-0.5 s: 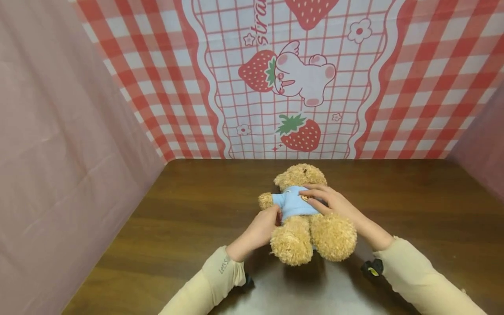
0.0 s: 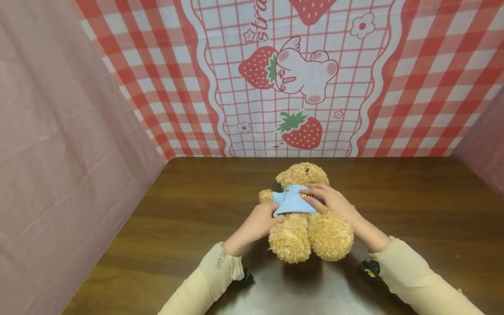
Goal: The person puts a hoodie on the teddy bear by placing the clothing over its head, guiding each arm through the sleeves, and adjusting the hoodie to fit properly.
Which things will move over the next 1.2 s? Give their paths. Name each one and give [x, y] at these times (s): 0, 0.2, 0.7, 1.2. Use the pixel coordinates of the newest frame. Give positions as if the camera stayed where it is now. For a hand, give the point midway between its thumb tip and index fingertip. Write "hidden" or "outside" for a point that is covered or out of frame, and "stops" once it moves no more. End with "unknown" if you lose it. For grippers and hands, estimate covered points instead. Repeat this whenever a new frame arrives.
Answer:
left hand: [283, 217] [287, 220] [297, 204] [296, 204]
right hand: [307, 194] [307, 195] [307, 200] [317, 203]

